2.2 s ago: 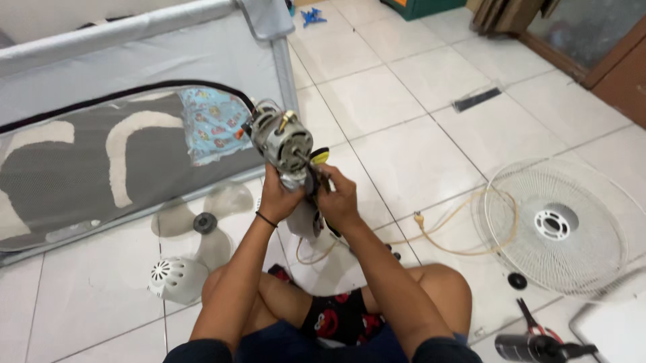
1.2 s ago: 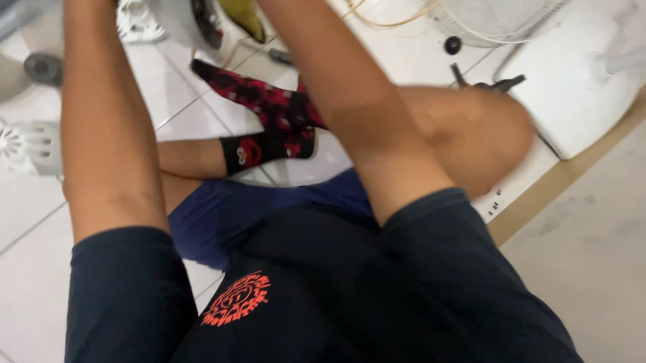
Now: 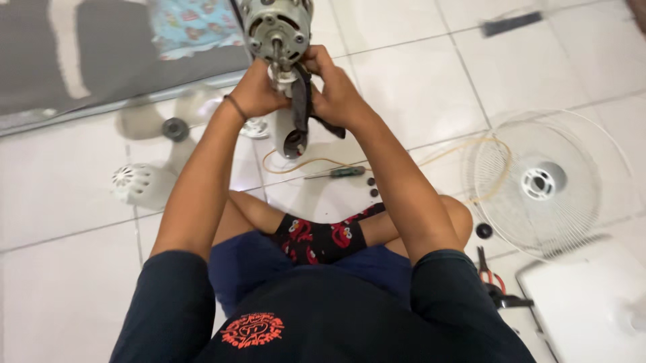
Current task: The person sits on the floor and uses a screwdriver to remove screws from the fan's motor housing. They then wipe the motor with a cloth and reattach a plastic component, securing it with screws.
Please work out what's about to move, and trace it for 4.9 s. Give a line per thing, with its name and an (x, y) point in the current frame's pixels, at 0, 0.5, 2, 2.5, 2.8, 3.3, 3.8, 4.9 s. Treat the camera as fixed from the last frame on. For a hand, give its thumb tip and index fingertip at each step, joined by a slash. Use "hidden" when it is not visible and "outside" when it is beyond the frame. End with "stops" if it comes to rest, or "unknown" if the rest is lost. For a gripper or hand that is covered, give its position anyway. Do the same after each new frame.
fan motor with white plastic neck: (279, 45) (274, 61) (280, 71) (281, 75) (272, 70) (281, 79) (270, 74) (260, 76)
yellow and gray cloth: (307, 99) (300, 100) (296, 121) (338, 114) (302, 121) (330, 114) (302, 119) (302, 108)
left hand: (294, 102)/(292, 72) (291, 97)/(292, 89) (301, 106)/(290, 94) (313, 114)/(289, 92) (302, 106)/(286, 90) (309, 119)/(300, 103) (299, 108)/(280, 85) (287, 111)/(282, 93)
right hand: (301, 89)/(302, 60) (304, 102)/(303, 99) (310, 113)/(300, 102) (341, 113)/(349, 97) (308, 107)/(306, 82) (331, 94)/(324, 85) (296, 108)/(300, 84) (291, 114)/(294, 86)

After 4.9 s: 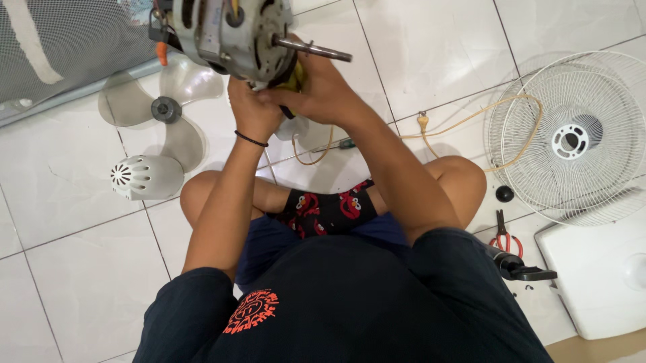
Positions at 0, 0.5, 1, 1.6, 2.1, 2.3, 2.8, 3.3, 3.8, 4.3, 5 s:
fan motor with white plastic neck: (238, 40) (240, 47) (231, 37) (247, 39) (235, 36) (245, 40) (239, 42) (243, 37) (230, 38) (256, 46) (294, 50)
yellow and gray cloth: (293, 81) (303, 91) (291, 85) (295, 90) (272, 90) (290, 96) (300, 88) (279, 99) (322, 108) (278, 97) (336, 99)
left hand: (276, 82)/(268, 60) (283, 82)/(272, 69) (280, 76)/(267, 60) (294, 71)/(264, 57) (287, 72)/(253, 54) (283, 76)/(260, 53) (283, 80)/(262, 60) (269, 69)/(258, 57) (284, 74)/(233, 48) (298, 87)/(288, 66) (306, 98)/(283, 37)
right hand: (280, 90)/(281, 53) (291, 86)/(310, 59) (282, 78)/(288, 56) (300, 75)/(294, 61) (285, 81)/(273, 65) (296, 85)/(284, 68) (303, 76)/(298, 48) (280, 107)/(276, 90) (321, 74)/(326, 63) (285, 94)/(276, 68) (310, 95)/(315, 72)

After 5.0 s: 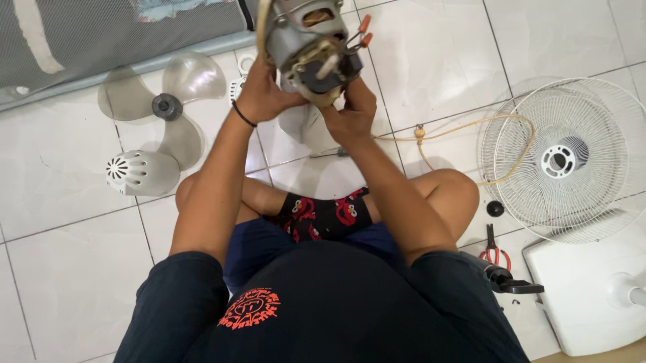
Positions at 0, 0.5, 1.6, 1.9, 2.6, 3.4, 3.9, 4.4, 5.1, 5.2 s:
fan motor with white plastic neck: (306, 48) (300, 31) (276, 49) (274, 66) (215, 64) (197, 36) (215, 31) (216, 85) (200, 80) (186, 75)
yellow and gray cloth: (341, 99) (348, 90) (384, 68) (385, 79) stops
left hand: (313, 96)/(296, 34) (315, 77)/(284, 38) (296, 78)/(269, 40) (289, 78)/(273, 63) (235, 88)/(206, 59) (253, 86)/(237, 63) (264, 77)/(232, 49) (251, 94)/(244, 74) (259, 105)/(233, 80) (253, 102)/(231, 77)
right hand: (319, 92)/(326, 70) (353, 70)/(367, 39) (424, 38)/(430, 26) (401, 71)/(401, 67) (380, 113)/(380, 111) (317, 95)/(315, 95) (286, 86)/(288, 77) (280, 100)/(283, 88) (278, 106)/(279, 99) (281, 107)/(282, 100)

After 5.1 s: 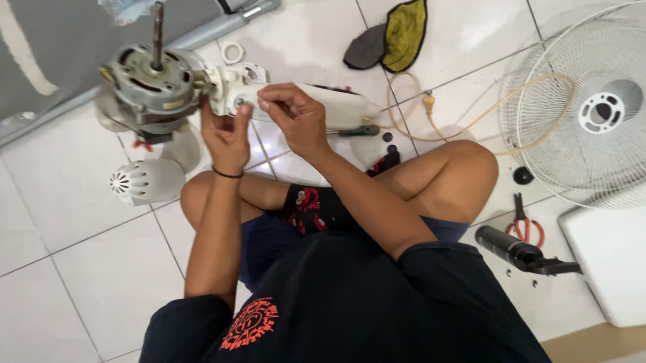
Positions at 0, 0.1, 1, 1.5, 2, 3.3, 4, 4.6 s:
fan motor with white plastic neck: (180, 91) (162, 90) (154, 73) (151, 77) (170, 67) (194, 77) stops
small metal nut: (260, 96) (269, 96) (240, 82) (235, 85) (233, 86) (240, 98) (245, 95) (246, 94)
left hand: (246, 105)/(216, 83) (238, 105)/(211, 82) (205, 85)/(198, 75) (193, 72)/(204, 81) (200, 72)/(206, 64) (220, 81)/(229, 73) (225, 83)/(234, 75) (227, 84)/(231, 75)
right hand: (267, 104)/(266, 96) (271, 103)/(269, 96) (241, 90)/(240, 76) (236, 92)/(235, 78) (237, 92)/(235, 80) (244, 101)/(244, 96) (248, 99)/(249, 95) (249, 95)/(254, 90)

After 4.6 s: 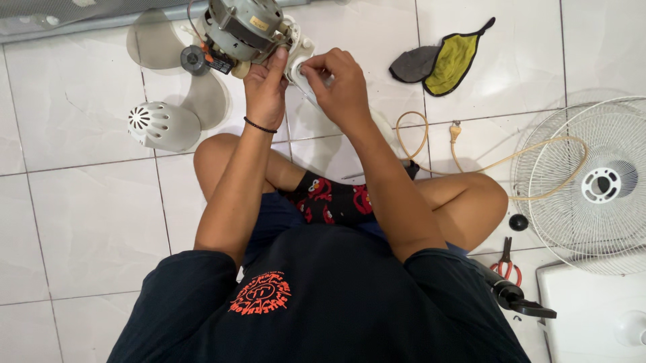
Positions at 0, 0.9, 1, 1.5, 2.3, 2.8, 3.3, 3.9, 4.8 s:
fan motor with white plastic neck: (250, 35) (255, 29) (253, 26) (269, 12) (280, 15) (283, 30) (254, 19) (261, 34) (208, 38)
small metal nut: (301, 68) (306, 64) (306, 64) hidden hidden hidden hidden hidden (321, 68)
left hand: (280, 53)/(283, 45) (290, 73)/(284, 39) (290, 72)/(282, 37) (294, 68)/(289, 45) (294, 77)/(281, 81) (313, 96)/(307, 55) (294, 81)/(286, 51) (299, 92)/(294, 70) (264, 75)/(246, 48)
right hand: (303, 70)/(310, 66) (313, 69)/(322, 65) (323, 63)/(331, 59) (314, 79)/(316, 55) (316, 83)/(312, 42) (323, 89)/(314, 53) (301, 76)/(307, 70) (305, 82)/(305, 67) (324, 70)/(316, 54)

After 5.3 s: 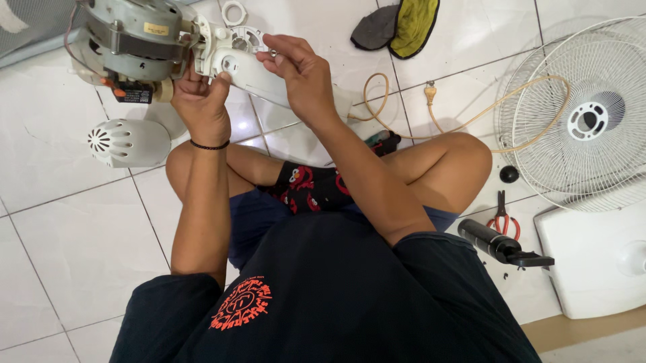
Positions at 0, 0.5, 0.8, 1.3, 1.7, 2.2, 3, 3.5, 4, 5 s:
fan motor with white plastic neck: (153, 46) (165, 47) (170, 47) (171, 46) (171, 46) (170, 43) outside outside outside (192, 44)
small metal nut: (274, 53) (242, 65) (238, 69) (243, 67) (241, 70) hidden hidden hidden hidden hidden
left hand: (227, 75)/(198, 47) (234, 80)/(208, 51) (239, 79)/(222, 53) (241, 79)/(225, 52) (241, 81)/(227, 55) (240, 79)/(219, 52) (268, 35)/(253, 10) (269, 48)/(254, 13) (274, 46)/(251, 28) (230, 66)/(189, 35)
right hand: (277, 55)/(264, 40) (247, 75)/(245, 51) (244, 77)/(243, 67) (247, 69)/(251, 57) (239, 59)/(235, 49) (244, 71)/(249, 31) (280, 41)/(292, 19) (283, 47)/(290, 2) (292, 55)/(275, 23) (359, 159)/(355, 148)

